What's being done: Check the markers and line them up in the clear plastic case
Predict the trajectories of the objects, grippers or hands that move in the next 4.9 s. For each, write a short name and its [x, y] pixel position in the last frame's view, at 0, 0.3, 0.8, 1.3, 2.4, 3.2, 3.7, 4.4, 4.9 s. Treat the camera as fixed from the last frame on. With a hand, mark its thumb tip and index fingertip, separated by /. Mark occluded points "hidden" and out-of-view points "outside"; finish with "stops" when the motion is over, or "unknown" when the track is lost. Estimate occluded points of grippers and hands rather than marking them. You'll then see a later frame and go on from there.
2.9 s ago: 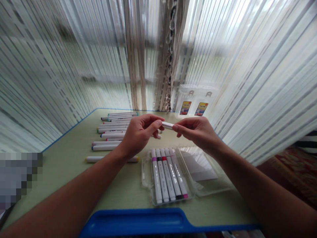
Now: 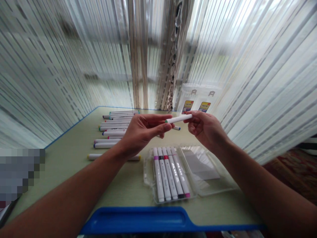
white marker with green ends: [179, 118] [175, 115] [174, 121] [173, 128] [168, 121] [173, 117] [177, 114] [179, 116] [179, 117]
left hand: [173, 128]/[174, 117] [164, 116]/[165, 113] [167, 121]/[163, 121] [174, 131]/[172, 131] [156, 112]/[159, 117] [158, 113]/[161, 117] [166, 117]/[169, 113] [170, 122]/[175, 115] [170, 121]/[174, 117]
right hand: [191, 113]/[187, 115] [189, 113]/[189, 116] [180, 120]/[181, 121] [170, 134]/[177, 134] [179, 123]/[175, 120] [186, 114]/[181, 115] [190, 107]/[187, 113] stops

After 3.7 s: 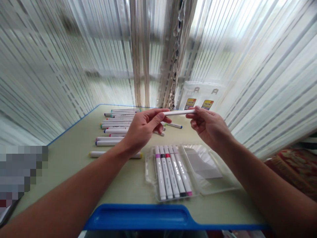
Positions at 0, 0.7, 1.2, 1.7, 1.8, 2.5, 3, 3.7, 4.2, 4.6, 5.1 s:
white marker with green ends: [179, 112] [181, 114] [182, 115] [178, 115] [178, 115] [174, 125] [174, 126] [168, 117] [167, 117] [169, 116] [176, 112]
left hand: [168, 114]/[171, 110] [173, 120]/[177, 113] [172, 119]/[176, 115] [168, 117]/[169, 116] [167, 117]/[169, 116] [175, 128]/[173, 126] [175, 127]/[176, 126] [155, 115]/[158, 114] [153, 114]/[155, 113] [153, 113]/[157, 113] [162, 114]/[168, 111]
right hand: [193, 104]/[190, 111] [193, 104]/[190, 112] [194, 103]/[190, 112] [192, 105]/[190, 113] [192, 106]/[189, 113] [173, 130]/[181, 129] [173, 129]/[181, 131] [178, 123]/[177, 121] [180, 121]/[177, 117] [184, 118]/[178, 115] [194, 108]/[190, 109]

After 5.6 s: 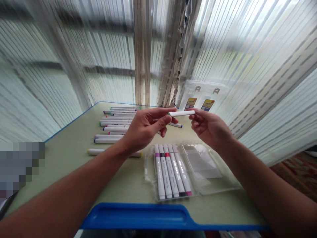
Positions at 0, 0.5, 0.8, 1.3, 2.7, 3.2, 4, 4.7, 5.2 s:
white marker with green ends: [182, 114] [180, 113] [179, 114] [177, 120] [170, 122] [173, 118] [172, 117] [177, 112] [179, 113]
left hand: [175, 120]/[179, 112] [169, 116]/[171, 111] [166, 116]/[168, 116] [170, 120]/[167, 120] [163, 115]/[164, 117] [159, 112]/[160, 115] [157, 110]/[158, 115] [164, 111]/[168, 108] [167, 115]/[170, 111]
right hand: [193, 111]/[190, 110] [194, 110]/[192, 110] [196, 110]/[192, 112] [183, 119]/[182, 118] [177, 125]/[176, 124] [187, 117]/[180, 117] [185, 122]/[181, 116] [193, 110]/[188, 109] [193, 111]/[191, 112]

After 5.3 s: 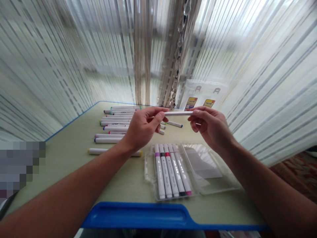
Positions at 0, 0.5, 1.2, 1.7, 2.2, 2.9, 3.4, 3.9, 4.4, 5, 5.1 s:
white marker with green ends: [178, 114] [175, 120] [175, 126] [172, 123] [170, 121] [172, 120] [175, 115] [181, 113] [183, 116] [178, 118] [178, 118]
left hand: [167, 114]/[169, 112] [172, 121]/[169, 119] [175, 126]/[176, 126] [167, 118]/[170, 122] [160, 115]/[165, 117] [155, 114]/[159, 114] [160, 111]/[162, 113] [173, 118]/[176, 111] [178, 122]/[179, 115] [170, 118]/[170, 119] [171, 119]/[170, 120]
right hand: [192, 112]/[192, 113] [177, 124]/[181, 125] [173, 129]/[178, 132] [176, 126]/[174, 128] [179, 125]/[174, 120] [188, 125]/[180, 117] [190, 116]/[185, 114] [194, 112]/[190, 111] [193, 112]/[190, 111] [189, 114]/[187, 116] [186, 116]/[185, 117]

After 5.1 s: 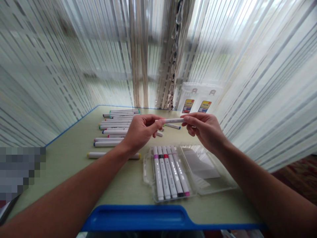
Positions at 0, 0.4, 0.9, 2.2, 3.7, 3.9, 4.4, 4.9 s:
white marker with green ends: [174, 120] [174, 127] [171, 127] [165, 121] [179, 134] [177, 133] [177, 133] [167, 117]
left hand: [168, 121]/[167, 123] [174, 130]/[170, 129] [169, 125]/[171, 127] [154, 108]/[154, 111] [181, 134]/[185, 139] [182, 137]/[186, 136] [184, 140]/[188, 135] [160, 112]/[157, 110]
right hand: [183, 118]/[181, 119] [173, 132]/[173, 127] [172, 130]/[173, 129] [177, 128]/[169, 123] [171, 135]/[172, 135] [171, 135]/[174, 137] [173, 133]/[172, 134] [174, 126]/[174, 125]

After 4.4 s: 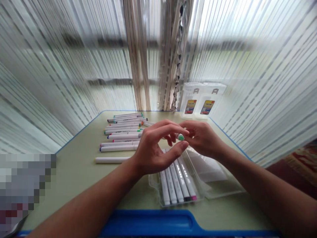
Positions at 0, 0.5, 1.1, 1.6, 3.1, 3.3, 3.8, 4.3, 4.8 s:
white marker with green ends: [180, 136] [169, 120] [177, 127] [177, 136] [172, 124] [181, 138] [187, 153] [189, 168] [188, 168]
left hand: [187, 144]/[191, 138] [161, 115]/[159, 113] [172, 132]/[170, 130] [174, 136]/[175, 136] [159, 118]/[163, 115] [168, 125]/[171, 120] [168, 126]/[171, 123] [204, 206]/[202, 194] [202, 199]/[202, 191]
right hand: [176, 136]/[175, 136] [177, 128]/[177, 128] [180, 132]/[182, 127] [178, 142]/[180, 139] [181, 126]/[184, 130] [175, 136]/[175, 136] [176, 143]/[174, 134] [178, 157]/[177, 148] [181, 160]/[178, 150]

